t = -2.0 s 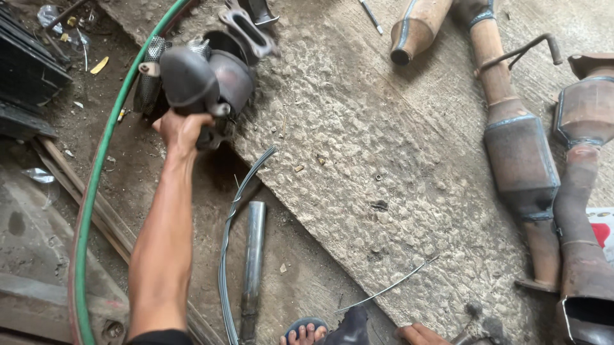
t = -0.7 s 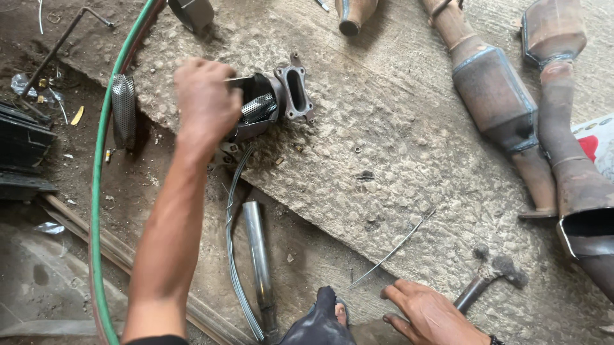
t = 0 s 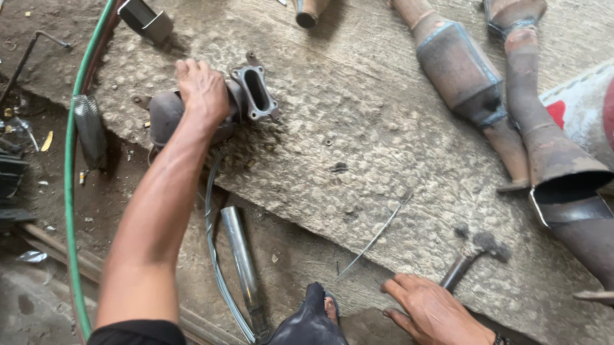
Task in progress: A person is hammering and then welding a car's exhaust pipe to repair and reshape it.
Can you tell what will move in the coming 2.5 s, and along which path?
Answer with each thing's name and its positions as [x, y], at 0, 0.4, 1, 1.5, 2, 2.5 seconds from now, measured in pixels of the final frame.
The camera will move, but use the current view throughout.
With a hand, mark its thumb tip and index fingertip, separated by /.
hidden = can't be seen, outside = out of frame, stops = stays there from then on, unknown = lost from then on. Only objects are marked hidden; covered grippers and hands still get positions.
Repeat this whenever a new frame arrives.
rolled perforated metal tube: hidden hidden outside outside [610, 317] [594, 297]
left hand: [217, 105]/[209, 91] [326, 265]/[319, 265] outside outside outside outside
right hand: [387, 318]/[388, 303] [455, 333]/[455, 321] outside outside outside outside

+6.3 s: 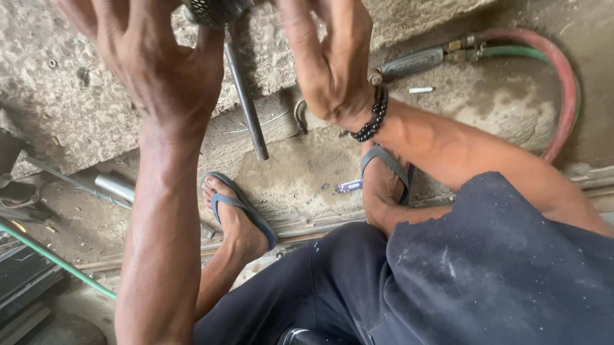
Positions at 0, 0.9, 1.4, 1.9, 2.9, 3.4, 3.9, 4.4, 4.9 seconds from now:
rolled perforated metal tube: [216, 10] outside outside outside outside outside outside outside outside
ball-peen hammer with metal handle: [243, 96] [245, 108] [241, 103] [291, 72] [276, 79] [311, 112] [257, 73] [334, 22] [338, 8]
left hand: [204, 10]/outside outside outside outside outside outside outside [138, 11]/outside outside
right hand: [304, 9]/outside [243, 111]/[245, 104] [246, 117]/[250, 90] [290, 92]/[302, 72] [308, 95]/[331, 81] [321, 103]/[341, 87] [310, 91]/[328, 94] [341, 80]/[366, 74] [357, 72]/[382, 106]

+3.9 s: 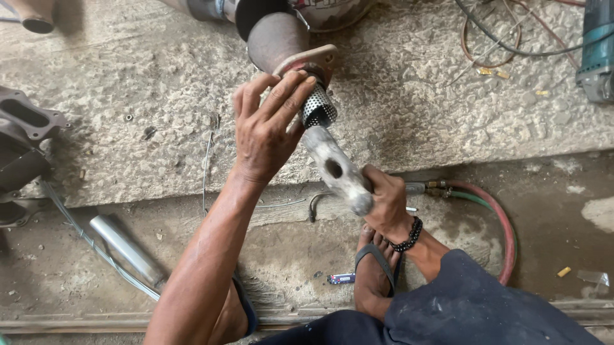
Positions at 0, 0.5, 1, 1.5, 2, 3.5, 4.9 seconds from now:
rolled perforated metal tube: [317, 106] [314, 108] [317, 106] [228, 4] [251, 11] [266, 47] [270, 41]
ball-peen hammer with metal handle: [338, 171] [387, 156] [391, 149] [401, 138] [391, 147] [414, 140] [419, 129]
long rusty exhaust pipe with split cone and flange: [273, 34] [268, 34] [267, 31] outside outside outside outside
left hand: [298, 112]/[312, 85] [269, 120]/[252, 88] [277, 106]/[288, 102] [165, 8]/[208, 23] [183, 3]/[221, 18] [207, 23]/[235, 56] [212, 21]/[238, 47]
right hand: [352, 189]/[360, 194] [370, 188]/[384, 188] [381, 186]/[392, 211] [428, 171]/[392, 162] [430, 159]/[393, 150] [352, 146]/[368, 169] [348, 140]/[351, 136]

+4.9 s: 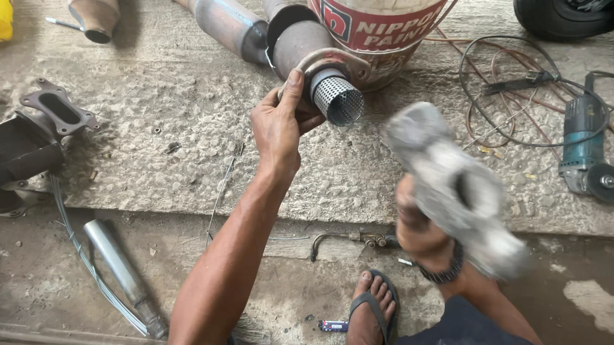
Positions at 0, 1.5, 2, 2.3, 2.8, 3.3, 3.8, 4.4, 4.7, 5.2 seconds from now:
rolled perforated metal tube: [338, 100] [327, 98] [328, 111] [332, 98] [323, 105] [311, 111] [332, 105] [386, 129] [369, 117] [350, 107]
ball-peen hammer with metal handle: [459, 190] [385, 132] [399, 138] [386, 137] [416, 196] [379, 168] [369, 170] stops
long rusty exhaust pipe with split cone and flange: [302, 40] [294, 39] [293, 49] [298, 39] [289, 40] [277, 45] [297, 42] [298, 49] [293, 54] [296, 54]
left hand: [298, 77]/[306, 98] [291, 75]/[301, 98] [296, 85]/[303, 107] [292, 76]/[300, 100] [284, 78]/[294, 100] [271, 88]/[282, 102] [288, 83]/[299, 97] [281, 85]/[294, 89] [276, 76]/[289, 85] [281, 78]/[296, 88]
right hand: [393, 189]/[390, 186] [358, 179]/[370, 194] [382, 177]/[390, 210] [381, 180]/[384, 196] [375, 208]/[378, 217] [382, 194]/[397, 190] [323, 137]/[352, 95] [401, 151]/[418, 125] [391, 140]/[398, 116] [369, 131]/[382, 107]

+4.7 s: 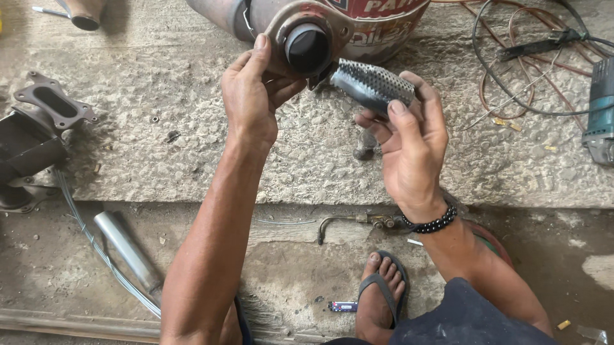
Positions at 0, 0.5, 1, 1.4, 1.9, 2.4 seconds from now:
rolled perforated metal tube: [372, 86] [350, 75] [337, 77] [331, 70] [334, 68] [319, 69]
left hand: [266, 45]/[282, 55] [272, 47]/[290, 58] [275, 48]/[292, 64] [280, 49]/[297, 67] [278, 51]/[296, 60] [267, 50]/[285, 66]
right hand: [399, 112]/[406, 84] [372, 102]/[386, 73] [330, 110]/[358, 71] [320, 95]/[351, 61] [317, 96]/[352, 58] [313, 101]/[338, 61]

